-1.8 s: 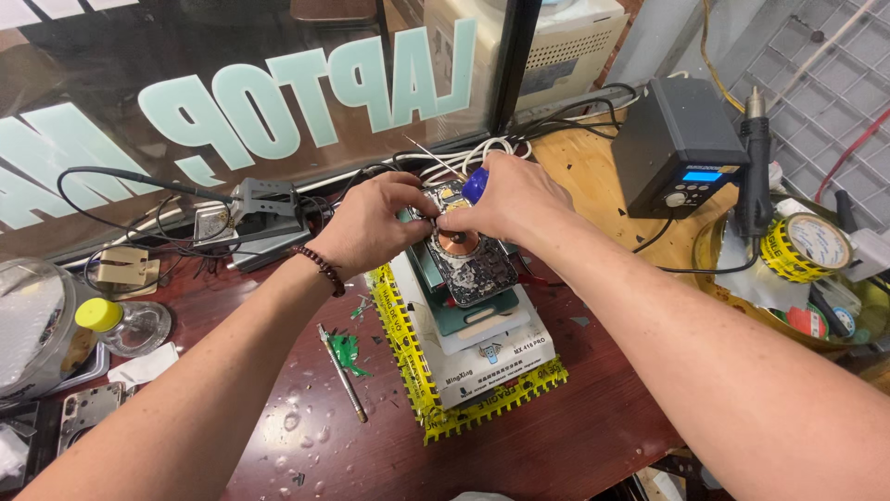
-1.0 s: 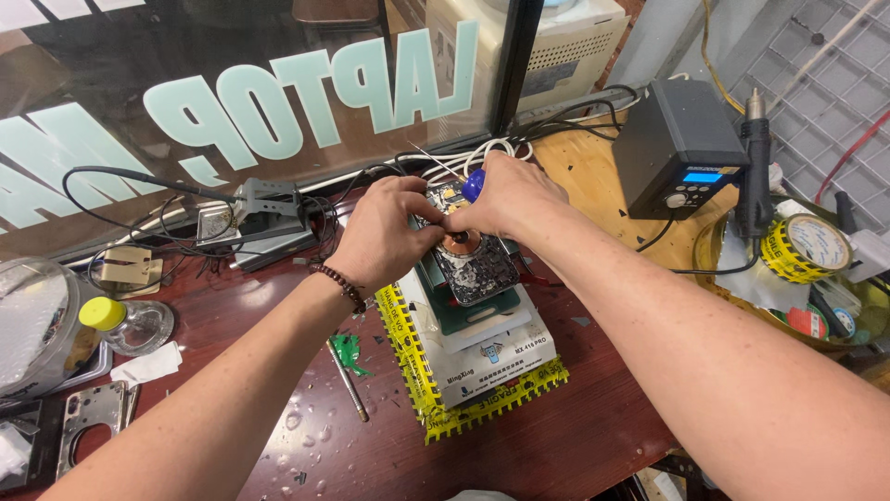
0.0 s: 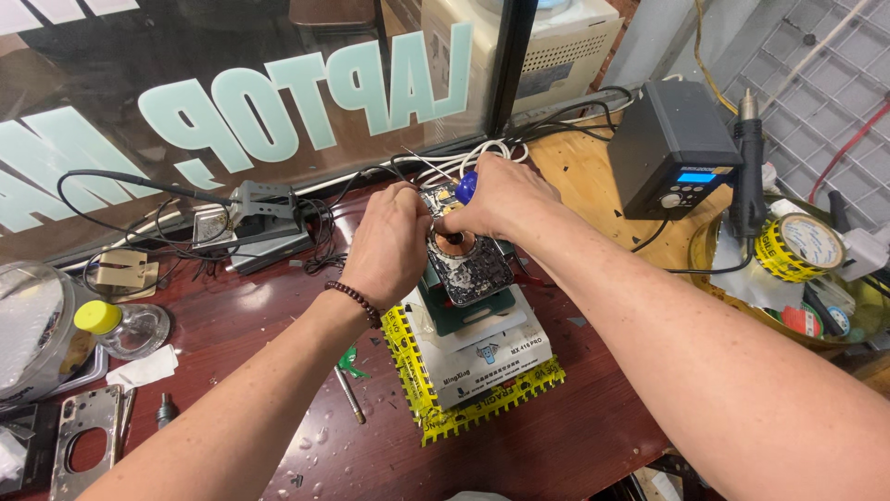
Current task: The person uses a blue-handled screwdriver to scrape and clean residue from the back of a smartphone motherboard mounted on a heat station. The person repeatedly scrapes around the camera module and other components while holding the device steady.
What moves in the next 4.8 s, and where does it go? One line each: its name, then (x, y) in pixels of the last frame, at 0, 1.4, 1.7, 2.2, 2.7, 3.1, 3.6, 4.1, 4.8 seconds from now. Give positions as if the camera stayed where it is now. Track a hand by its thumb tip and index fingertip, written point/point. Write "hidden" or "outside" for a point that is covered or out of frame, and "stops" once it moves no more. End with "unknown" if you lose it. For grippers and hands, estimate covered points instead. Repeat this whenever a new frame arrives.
blue-handled screwdriver: (467, 185) (466, 186) (467, 187) (548, 193) (551, 262) (538, 278) (533, 276) (527, 262) (526, 268)
left hand: (426, 221)/(418, 215) (422, 229)/(416, 226) (411, 202)/(404, 200) (283, 342)/(285, 347) (272, 381)/(259, 390) (271, 396)/(259, 397) (275, 385)/(277, 368) (333, 295)/(308, 273) (452, 203)/(428, 186)
right hand: (446, 234)/(491, 191) (443, 235)/(489, 192) (446, 235)/(488, 190) (506, 191)/(517, 193) (518, 231)/(517, 228) (501, 256)/(495, 240) (500, 258)/(489, 239) (496, 246)/(490, 221) (493, 255)/(486, 230)

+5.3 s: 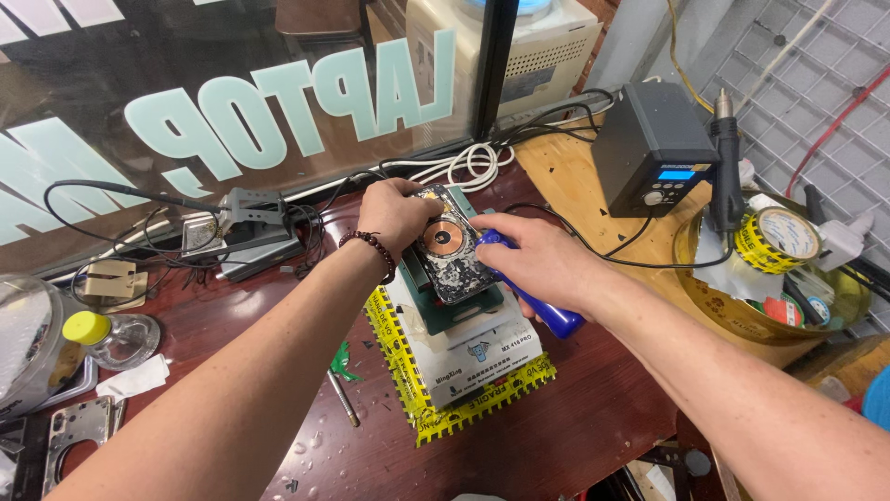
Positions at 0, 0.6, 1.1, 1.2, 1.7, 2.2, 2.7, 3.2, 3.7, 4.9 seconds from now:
blue-handled screwdriver: (506, 260) (499, 247) (502, 246) (503, 246) (502, 240) (503, 240) (493, 243) (501, 248) (504, 248) (528, 217)
left hand: (440, 208)/(420, 191) (427, 206)/(419, 190) (423, 211)/(417, 191) (422, 211)/(417, 191) (413, 198)/(419, 189) (415, 194)/(417, 192) (417, 192)/(419, 194) (423, 211)/(421, 192) (422, 209)/(421, 192) (406, 220)/(397, 193)
right hand: (477, 251)/(464, 230) (467, 246)/(456, 224) (474, 251)/(457, 224) (476, 252)/(457, 226) (469, 241)/(457, 217) (475, 240)/(463, 215) (470, 245)/(450, 217) (477, 252)/(458, 225) (475, 251)/(458, 228) (507, 232)/(462, 216)

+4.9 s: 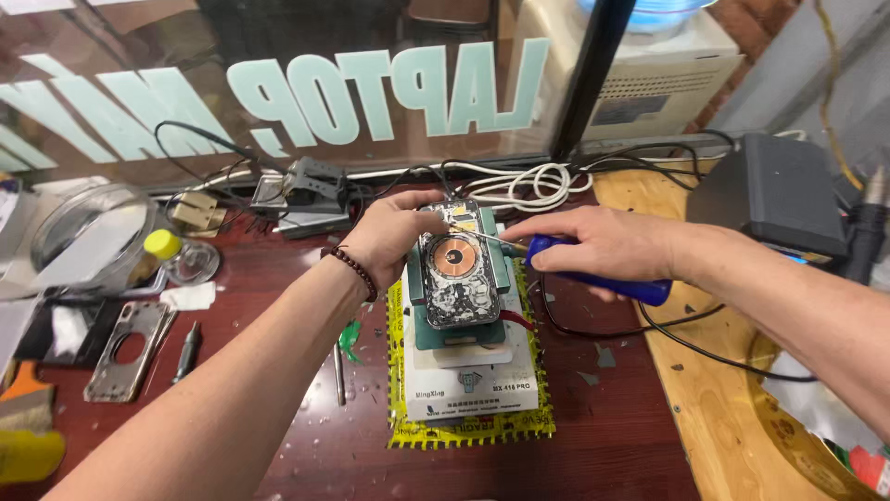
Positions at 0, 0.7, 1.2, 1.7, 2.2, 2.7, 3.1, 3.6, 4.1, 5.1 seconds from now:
left hand: (445, 226)/(448, 196) (445, 236)/(444, 205) (444, 235)/(442, 203) (446, 235)/(443, 204) (438, 237)/(446, 199) (440, 240)/(447, 200) (438, 242)/(446, 200) (429, 243)/(429, 203) (444, 227)/(434, 204) (438, 229)/(433, 206)

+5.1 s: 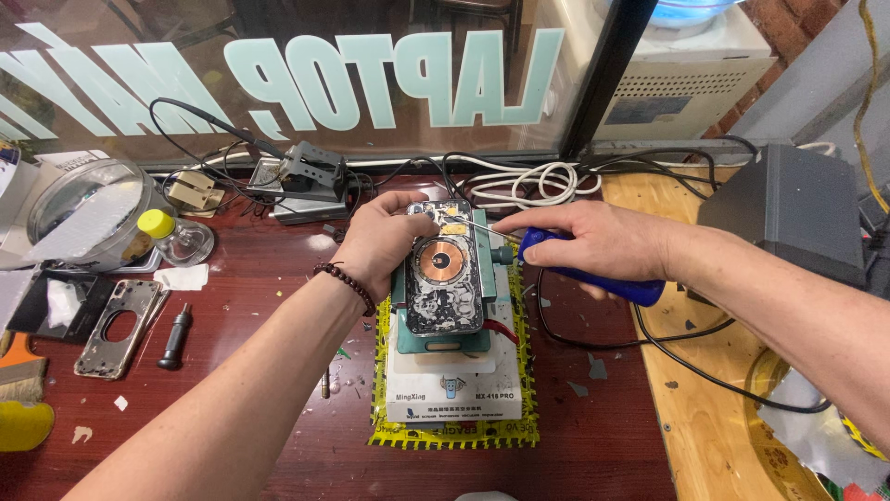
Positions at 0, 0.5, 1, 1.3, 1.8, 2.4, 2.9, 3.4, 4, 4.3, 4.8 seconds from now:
blue-handled screwdriver: (555, 253) (550, 255) (548, 264) (550, 259) (546, 261) (548, 254) (549, 231) (543, 209) (543, 216) (566, 219) (555, 240)
left hand: (434, 227)/(431, 201) (437, 221)/(432, 202) (441, 218)/(438, 206) (439, 218)/(438, 206) (417, 212)/(421, 190) (422, 195)/(425, 186) (428, 222)/(424, 219) (431, 225)/(429, 220) (430, 223)/(431, 219) (432, 223)/(431, 217) (427, 208)/(433, 213)
right hand: (522, 260)/(489, 226) (521, 262)/(486, 229) (515, 265)/(486, 229) (516, 260)/(486, 226) (510, 261)/(483, 228) (514, 255)/(486, 224) (519, 239)/(484, 215) (512, 213)/(471, 207) (516, 221)/(473, 209) (533, 224)/(494, 209) (521, 239)/(490, 218)

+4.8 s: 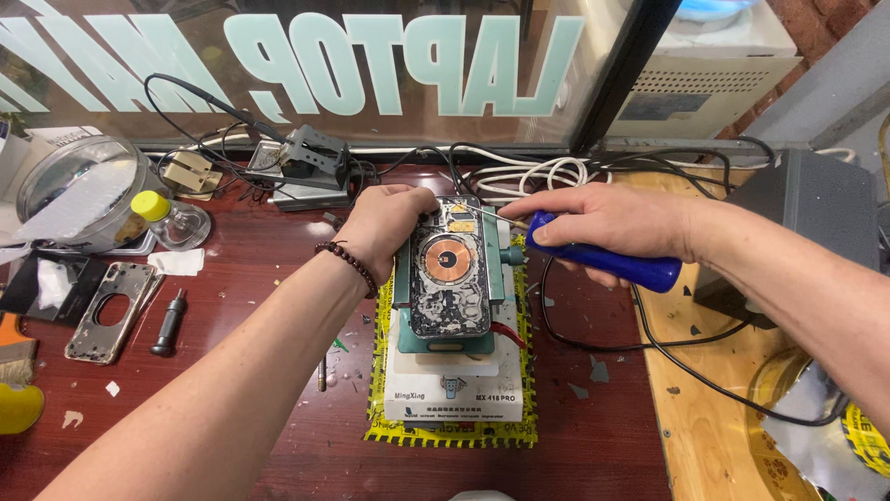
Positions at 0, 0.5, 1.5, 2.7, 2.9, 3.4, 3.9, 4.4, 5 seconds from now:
blue-handled screwdriver: (565, 241) (569, 247) (560, 260) (566, 264) (566, 264) (559, 267) (559, 263) (557, 263) (541, 282)
left hand: (433, 201)/(438, 206) (433, 203)/(438, 207) (407, 178)/(435, 197) (435, 203)/(442, 192) (443, 202)/(447, 194) (419, 157)/(415, 159) (361, 196)/(345, 142) (435, 193)/(447, 187) (444, 190)/(460, 190)
right hand: (530, 239)/(497, 215) (535, 245)/(499, 218) (530, 256)/(495, 225) (534, 257)/(503, 231) (536, 257)/(505, 226) (529, 260)/(500, 226) (532, 255)/(504, 227) (527, 254)/(497, 229) (509, 269)/(495, 234)

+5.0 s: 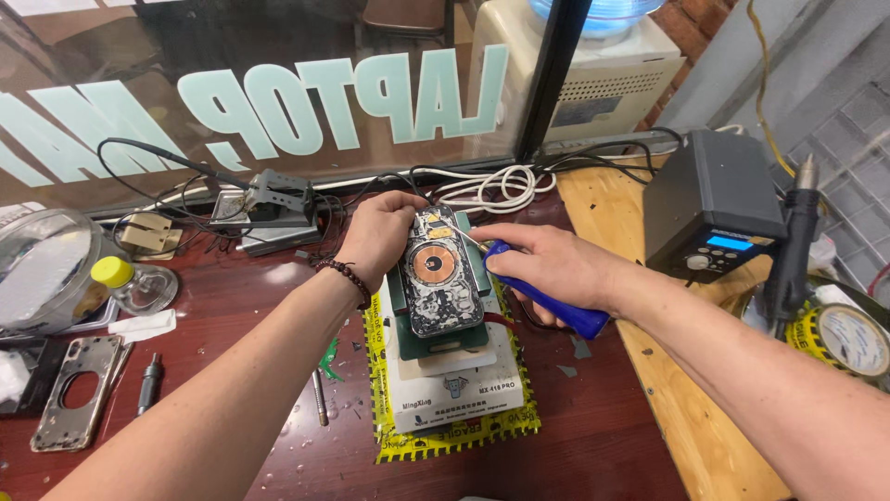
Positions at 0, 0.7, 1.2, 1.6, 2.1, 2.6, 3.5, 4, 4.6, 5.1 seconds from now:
blue-handled screwdriver: (517, 271) (508, 282) (513, 291) (563, 371) (553, 385) (574, 355) (575, 330) (570, 333) (566, 343) (568, 350)
left hand: (411, 209)/(426, 207) (408, 198)/(413, 196) (408, 200)/(414, 198) (402, 244)/(371, 207) (455, 332)/(401, 224) (458, 320)/(418, 242) (454, 321)/(381, 234) stops
right hand: (488, 264)/(468, 237) (474, 275)/(468, 245) (480, 277)/(475, 253) (520, 366)/(492, 314) (517, 375)/(498, 321) (538, 360)/(496, 315) (546, 337)/(494, 307) (548, 339)/(494, 311) (541, 349)/(487, 316) (542, 349)/(493, 316)

